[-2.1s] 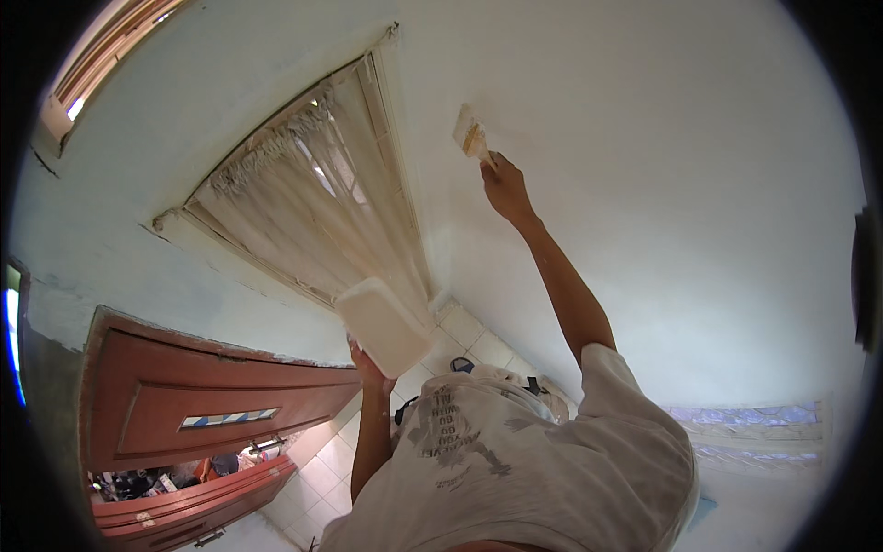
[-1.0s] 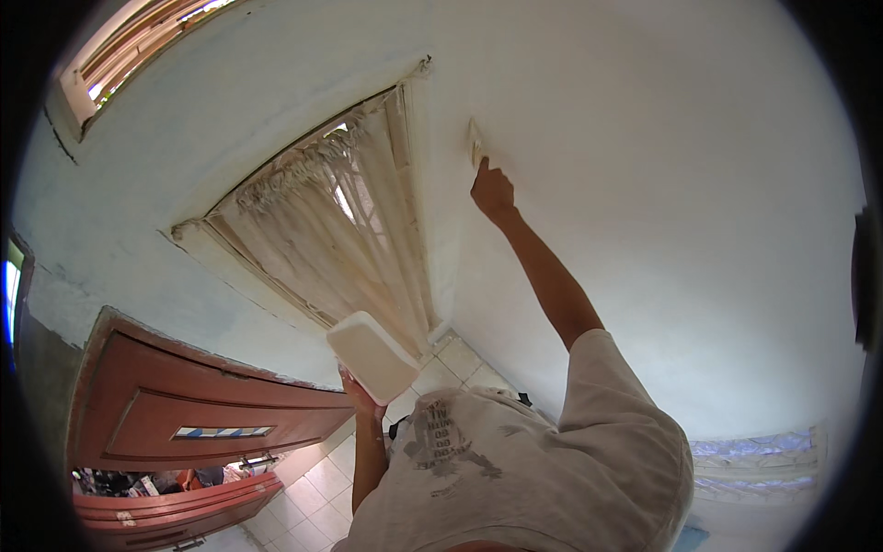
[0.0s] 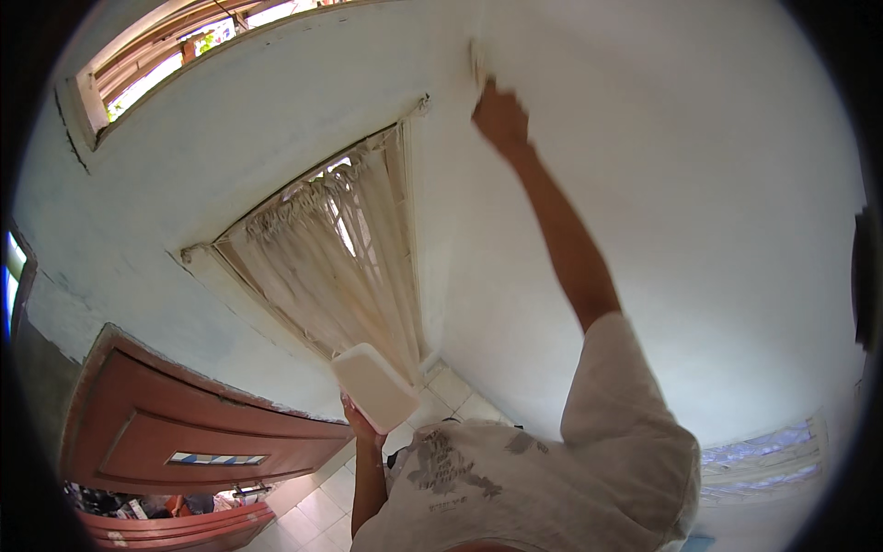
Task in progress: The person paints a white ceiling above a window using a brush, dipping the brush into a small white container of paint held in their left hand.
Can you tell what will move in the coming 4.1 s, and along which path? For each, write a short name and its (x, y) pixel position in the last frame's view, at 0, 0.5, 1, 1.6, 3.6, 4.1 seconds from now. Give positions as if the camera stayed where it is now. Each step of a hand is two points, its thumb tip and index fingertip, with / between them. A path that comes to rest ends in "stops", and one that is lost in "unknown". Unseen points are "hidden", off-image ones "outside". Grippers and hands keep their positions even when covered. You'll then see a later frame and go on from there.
wide paintbrush with wooden handle: (480, 70) (496, 111) outside outside (486, 178) outside
small white rectangular paint container: (374, 388) (370, 390) (393, 376) (384, 371) (392, 360) (397, 361)
left hand: (344, 391)/(361, 374) (342, 395)/(358, 377) (357, 379)/(377, 362) (357, 371)/(376, 354) (356, 361)/(378, 347) (360, 361)/(383, 346)
right hand: (486, 103)/(494, 87) (513, 143)/(517, 127) outside outside (500, 182)/(506, 181) outside

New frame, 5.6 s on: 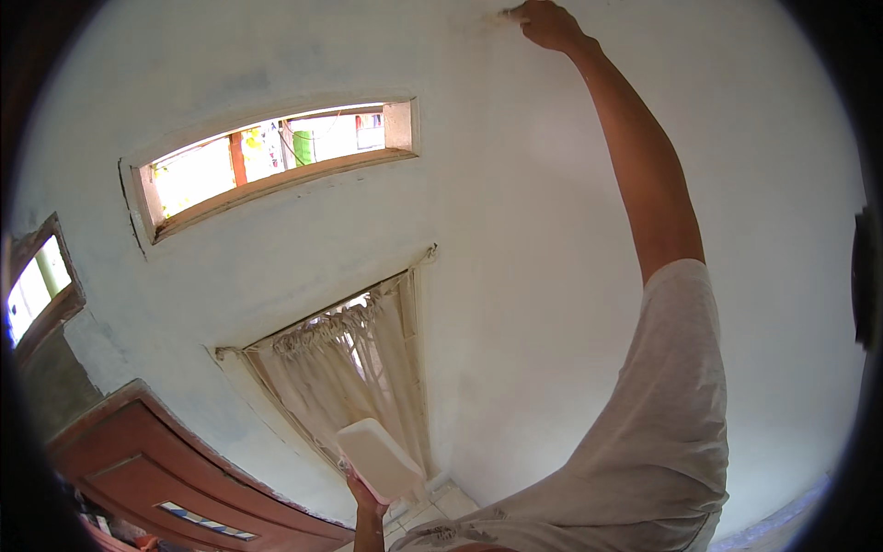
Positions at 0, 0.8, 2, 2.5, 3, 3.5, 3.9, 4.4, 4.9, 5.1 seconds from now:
wide paintbrush with wooden handle: (506, 15) (486, 347) (503, 305) (471, 306) (468, 344) (474, 386) (468, 443) (466, 486) (463, 499) (470, 499)
small white rectangular paint container: (379, 461) (392, 482) (401, 493) (375, 499) (372, 503) (382, 495) (400, 497) (455, 493) (456, 501) (455, 501)
left hand: (347, 463)/(367, 449) (362, 481)/(381, 470) (370, 486)/(391, 478) (348, 504)/(362, 493) (352, 506)/(363, 498) (359, 503)/(367, 492) (370, 498)/(385, 488) (420, 478)/(450, 474) (425, 485)/(456, 479) (422, 485)/(452, 478)
right hand: (526, 28)/(510, 15) (511, 356)/(497, 346) (517, 331)/(520, 310) (471, 342)/(475, 319) (471, 368)/(474, 350) (477, 398)/(478, 384) (495, 457)/(490, 454) (494, 491)/(486, 480) (490, 506)/(484, 497) (500, 504)/(497, 496)

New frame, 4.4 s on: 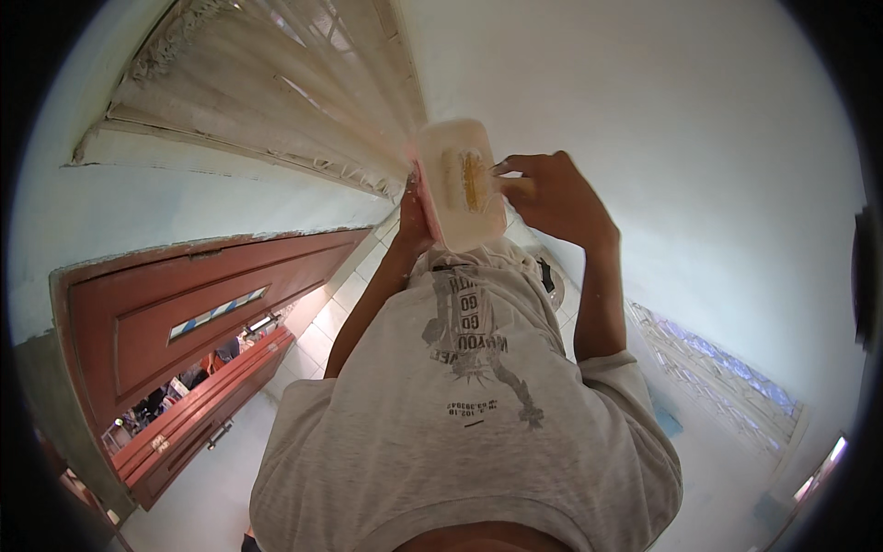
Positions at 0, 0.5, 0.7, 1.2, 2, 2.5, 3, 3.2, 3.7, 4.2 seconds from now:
wide paintbrush with wooden handle: (475, 181) (471, 200) (480, 202) (521, 211) (519, 195) (505, 107) (476, 69) (469, 63) (468, 56) (479, 7)
small white rectangular paint container: (459, 185) (461, 198) (459, 198) (467, 189) (452, 178) (403, 197) (384, 238) (383, 251) stops
left hand: (410, 166)/(452, 156) (416, 177)/(459, 165) (413, 178)/(455, 164) (418, 171)/(454, 160) (406, 165)/(438, 152) (368, 201)/(388, 185) (355, 247)/(366, 228) (351, 259)/(368, 237) stops
right hand: (516, 193)/(504, 173) (508, 216)/(500, 198) (524, 217)/(519, 200) (554, 231)/(543, 216) (547, 215)/(526, 225) (533, 128)/(525, 149) (481, 79)/(481, 87) (472, 77)/(473, 82) (474, 69)/(473, 72) (486, 25)/(486, 27)

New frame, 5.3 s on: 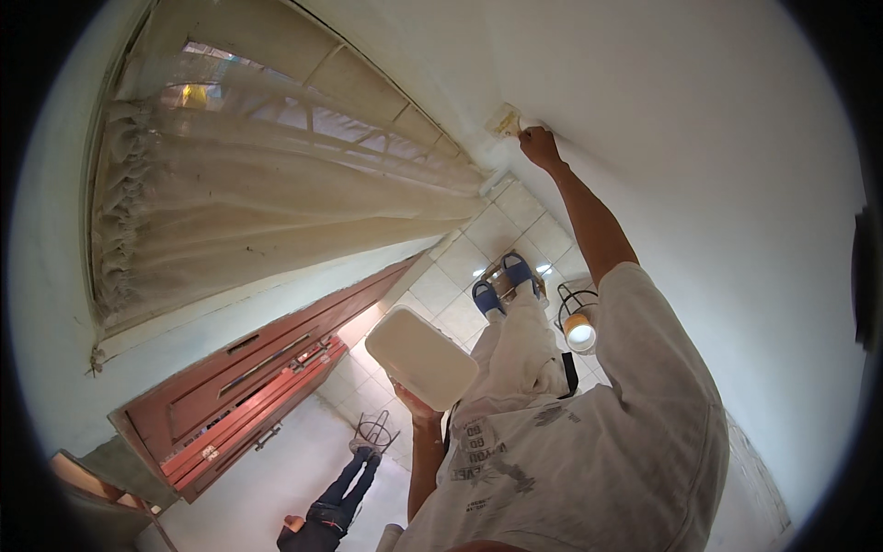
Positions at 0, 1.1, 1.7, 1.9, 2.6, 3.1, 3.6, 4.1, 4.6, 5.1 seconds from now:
wide paintbrush with wooden handle: (509, 124) (503, 123) (483, 76) (476, 36) (481, 108) outside (481, 389) (472, 380) (490, 345) (498, 320)
small white rectangular paint container: (421, 359) (418, 366) (424, 339) (418, 336) (398, 351) (415, 294) (464, 304) (480, 326) (447, 318) (457, 307)
left hand: (389, 371)/(410, 341) (391, 379)/(407, 354) (392, 349)/(414, 321) (385, 349)/(404, 320) (371, 363)/(381, 338) (370, 311)/(392, 278) (411, 296)/(457, 273) (429, 308)/(478, 287) (401, 307)/(447, 288) (411, 297)/(456, 278)
right hand: (519, 133)/(524, 141) (520, 133)/(522, 135) (507, 91)/(517, 110) (517, 66)/(520, 81) (502, 113)/(512, 126) (663, 105)/(611, 65) (559, 413)/(545, 404) (499, 379)/(499, 374) (571, 356)/(544, 348) (568, 337)/(540, 329)

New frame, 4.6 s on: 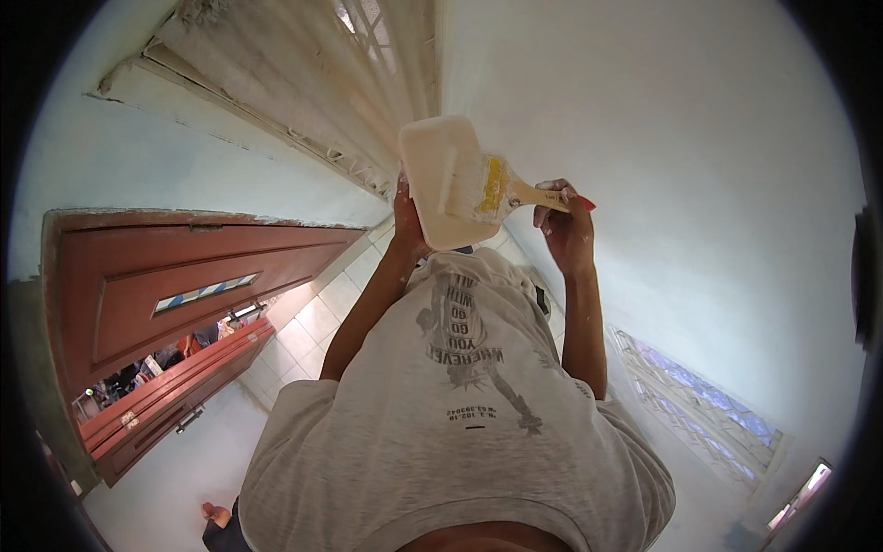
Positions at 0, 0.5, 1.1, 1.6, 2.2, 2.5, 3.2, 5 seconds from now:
wide paintbrush with wooden handle: (494, 188) (489, 192) (485, 177) (483, 105) (495, 32) (483, 101) (483, 49) (476, 104)
small white rectangular paint container: (447, 182) (453, 179) (422, 193) (396, 235) (392, 237) (380, 260) (387, 234) (402, 267)
left hand: (407, 167)/(451, 155) (415, 163)/(455, 155) (389, 185)/(406, 171) (365, 238)/(377, 223) (367, 239)/(380, 227) (350, 268)/(366, 249) (355, 243)/(372, 225) (375, 273)/(394, 244)
right hand: (565, 190)/(540, 191) (549, 208)/(524, 202) (519, 208)/(500, 194) (496, 116)/(494, 122) (516, 56)/(509, 66) (496, 108)/(494, 112) (502, 62)/(498, 68) (486, 111)/(485, 119)

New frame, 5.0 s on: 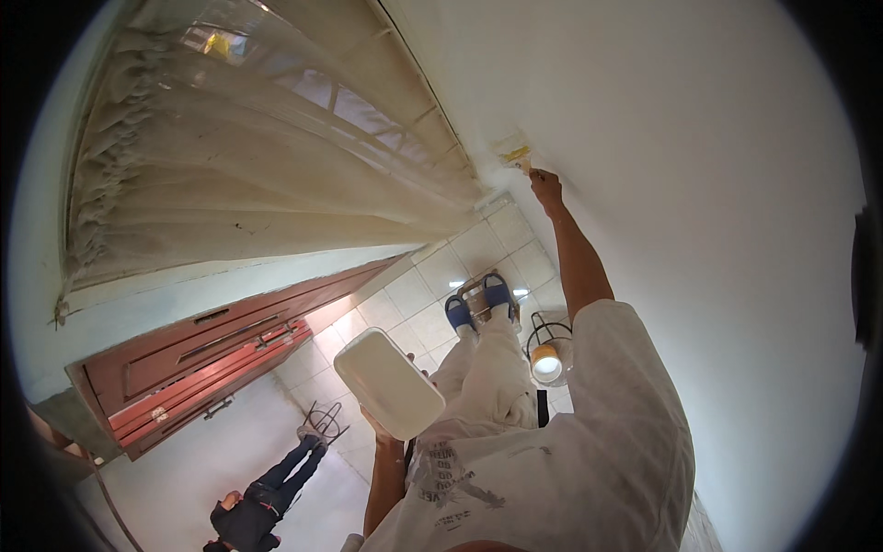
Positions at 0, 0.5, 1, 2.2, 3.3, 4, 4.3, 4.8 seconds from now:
wide paintbrush with wooden handle: (517, 157) (510, 123) hidden outside (525, 159) hidden (540, 24) (513, 156)
small white rectangular paint container: (389, 384) (388, 353) (379, 302) (374, 314) (350, 361) (371, 303) (368, 334) (363, 380)
left hand: (358, 392)/(388, 352) (355, 358)/(382, 328) (341, 312)/(368, 285) (332, 327)/(356, 294) (326, 371)/(353, 332) (340, 317)/(364, 287) (337, 344)/(362, 317) (339, 384)/(367, 348)
right hand: (528, 167)/(527, 176) (525, 137)/(522, 154) unknown

